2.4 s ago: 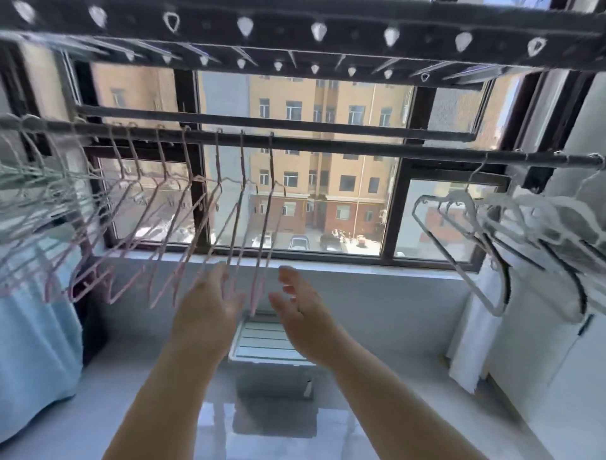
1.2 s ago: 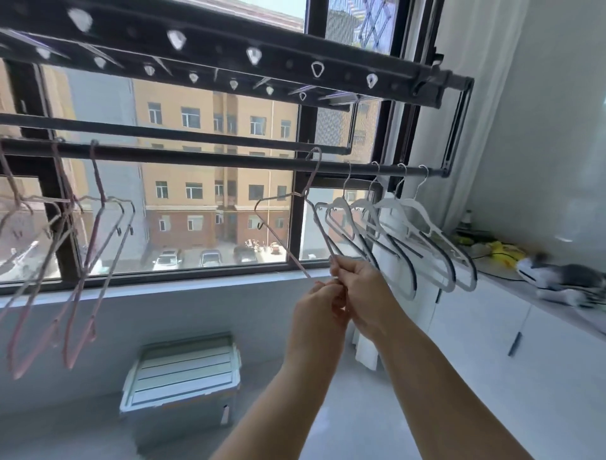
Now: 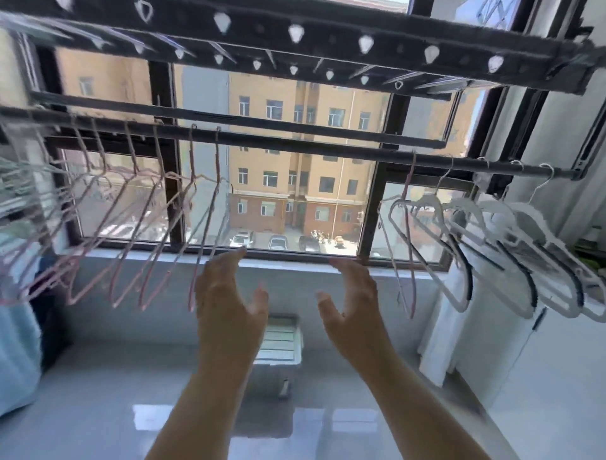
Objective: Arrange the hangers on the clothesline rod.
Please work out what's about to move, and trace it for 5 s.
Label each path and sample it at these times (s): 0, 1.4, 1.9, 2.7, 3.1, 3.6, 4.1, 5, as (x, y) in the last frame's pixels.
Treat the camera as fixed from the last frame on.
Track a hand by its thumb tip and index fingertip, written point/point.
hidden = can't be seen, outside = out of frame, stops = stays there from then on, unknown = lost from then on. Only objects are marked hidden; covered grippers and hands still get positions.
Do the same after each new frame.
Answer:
pink wire hanger: (210, 223) (364, 225) (379, 228) (373, 240) stops
pink wire hanger: (177, 228) (177, 228) (177, 228) (177, 228) (174, 218) (246, 211) (324, 225) (332, 229)
left hand: (257, 287)/(243, 248) (386, 311)/(390, 308) (401, 316)/(406, 314) (200, 268)/(191, 240) (168, 305)/(169, 281) (260, 301)/(271, 284) (351, 307)/(360, 289) (348, 307)/(357, 294)
right hand: (319, 292)/(321, 254) (374, 268)/(361, 261) (390, 273)/(379, 260) (255, 277)/(273, 240) (164, 273)/(162, 265) (261, 254)/(246, 249) (341, 260)/(330, 258) (341, 267)/(327, 262)

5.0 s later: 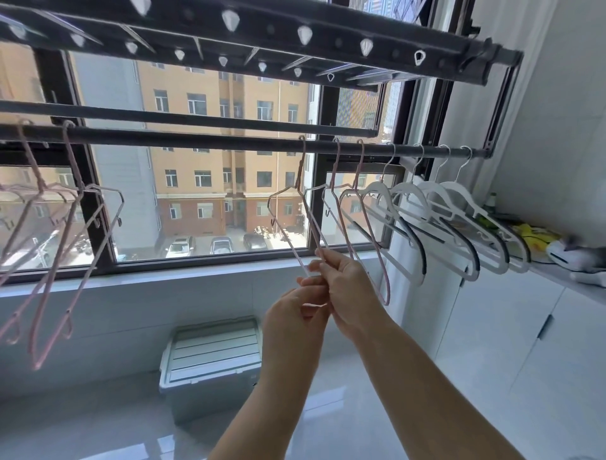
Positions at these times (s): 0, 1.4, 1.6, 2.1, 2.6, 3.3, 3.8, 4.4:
pink wire hanger: (76, 254) (76, 254) (70, 240) (124, 219) (272, 218) (270, 229) (275, 234) (275, 234)
left hand: (336, 302)/(343, 287) (63, 347)/(36, 318) (48, 359)/(49, 335) (110, 335)/(118, 321) (280, 308)/(286, 304) (298, 322)/(301, 304) (263, 345)/(246, 300) outside
right hand: (320, 262)/(307, 260) (63, 331)/(69, 308) (35, 332)/(47, 312) (101, 306)/(93, 288) (266, 273)/(256, 263) (282, 284)/(270, 275) (284, 312)/(294, 270) (8, 340)/(26, 308)

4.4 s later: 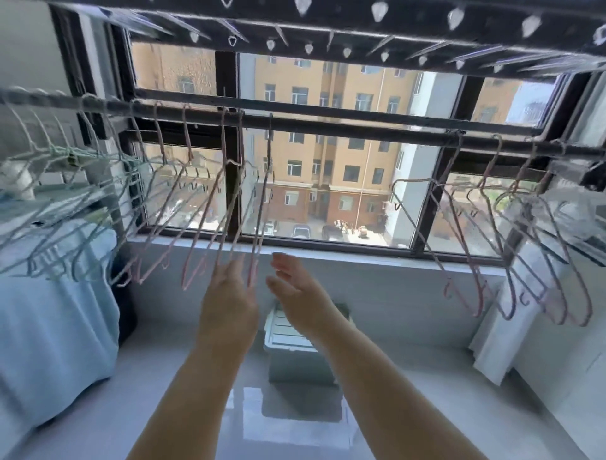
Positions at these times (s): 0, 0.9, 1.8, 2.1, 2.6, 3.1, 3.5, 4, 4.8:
pink wire hanger: (262, 209) (357, 197) (411, 216) (404, 217) (410, 217) (403, 216) (405, 222) (402, 227) (402, 227)
pink wire hanger: (232, 207) (232, 207) (232, 207) (232, 207) (232, 207) (232, 207) (232, 207) (232, 207) (308, 186)
left hand: (247, 280)/(239, 252) (358, 300)/(376, 298) (433, 293)/(445, 293) (430, 299)/(445, 296) (426, 297)/(440, 292) (429, 299)/(442, 291) (431, 315)/(438, 304) (234, 265)/(215, 228) (217, 282)/(202, 252)
right hand: (265, 277)/(267, 256) (369, 249)/(362, 229) (436, 248)/(426, 232) (432, 253)/(422, 238) (429, 256)/(422, 238) (430, 258)/(422, 241) (420, 264)/(435, 248) (251, 266)/(258, 251) (292, 243)/(285, 224)

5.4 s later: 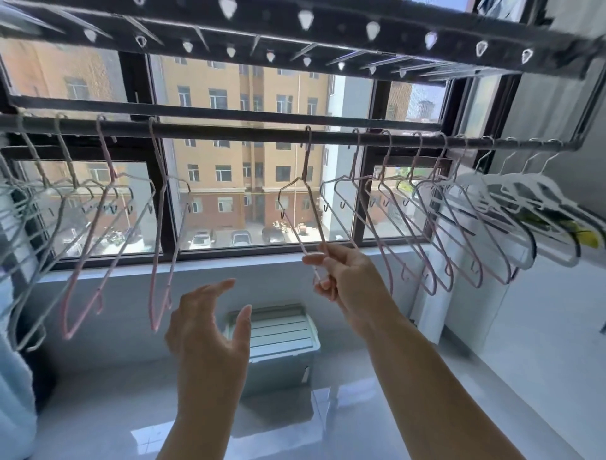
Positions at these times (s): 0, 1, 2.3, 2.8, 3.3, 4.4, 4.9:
pink wire hanger: (305, 216) (357, 227) stops
pink wire hanger: (168, 237) (164, 231) (258, 212) (253, 220) (283, 230) stops
pink wire hanger: (104, 242) (104, 242) (104, 242) (104, 242) (104, 242) (225, 223) (221, 221)
left hand: (248, 312)/(232, 282) (179, 298)/(173, 283) (277, 303)/(272, 261) (265, 327)/(259, 275) (50, 351)/(20, 314) (211, 317)/(215, 305) (212, 323)/(215, 313)
right hand: (320, 260)/(310, 249) (173, 285)/(190, 259) (262, 258)/(259, 237) (252, 258)/(261, 238) (86, 308)/(109, 270) (205, 288)/(185, 280) (205, 293)/(182, 288)

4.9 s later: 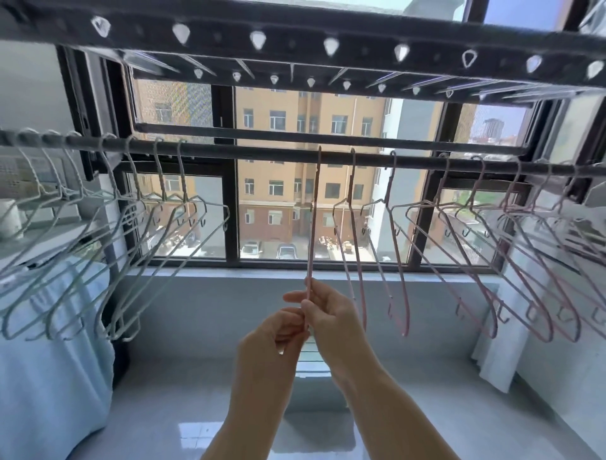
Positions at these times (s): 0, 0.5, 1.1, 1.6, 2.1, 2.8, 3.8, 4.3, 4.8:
pink wire hanger: (313, 237) (291, 233) (289, 245) stops
pale green wire hanger: (175, 251) (175, 251) (175, 251) (174, 230) (205, 226) (236, 236) (238, 246) stops
pale green wire hanger: (151, 249) (151, 249) (151, 249) (151, 249) (151, 249) (151, 249) (151, 249) (151, 249) (181, 238)
left hand: (307, 332)/(316, 323) (279, 328)/(290, 312) (175, 282)/(161, 247) (157, 297)/(162, 274) (202, 302)/(202, 265) (233, 311)/(241, 280) (197, 302)/(193, 270) (102, 311)/(92, 282) (136, 309)/(110, 269)
right hand: (303, 303)/(287, 296) (282, 294)/(265, 284) (231, 281)/(248, 248) (147, 283)/(151, 275) (197, 272)/(187, 263) (227, 278)/(213, 274) (210, 271)/(235, 238) (102, 285)/(125, 268) (135, 287)/(133, 270)

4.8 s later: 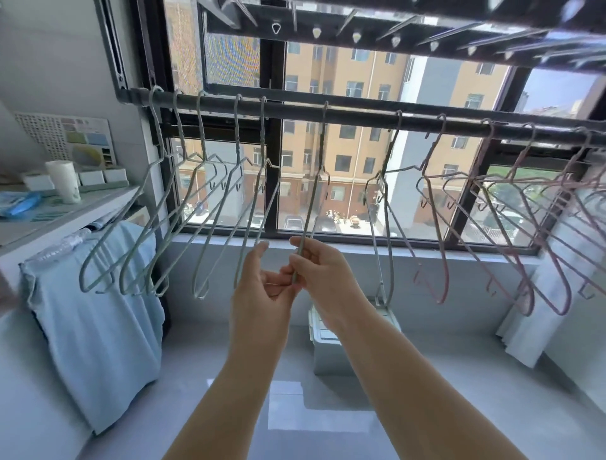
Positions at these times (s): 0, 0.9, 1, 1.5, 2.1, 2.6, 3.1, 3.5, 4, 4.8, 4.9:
pale green wire hanger: (314, 209) (347, 205) (345, 206) (329, 214) stops
pale green wire hanger: (256, 211) (256, 211) (256, 211) (256, 211) (249, 194) (290, 199) (290, 203) (276, 210) stops
pale green wire hanger: (223, 213) (223, 213) (223, 213) (223, 213) (223, 213) (223, 213) (223, 213) (223, 213) (222, 199) (259, 195) (261, 196)
left hand: (304, 279)/(270, 238) (348, 284)/(322, 243) (349, 284)/(325, 246) (287, 272)/(261, 237) (238, 281)/(247, 283) (272, 283)/(281, 277) (284, 290)/(291, 287) (231, 272)/(224, 251) (205, 279)/(206, 258) (241, 283)/(248, 258) (245, 285)/(251, 259)
right hand: (290, 257)/(285, 240) (333, 258)/(326, 244) (335, 256)/(328, 243) (302, 252)/(301, 214) (224, 266)/(217, 248) (261, 263)/(254, 244) (273, 274)/(272, 250) (257, 272)/(292, 239) (210, 248)/(213, 229) (238, 245)/(236, 231) (241, 248)/(246, 231)

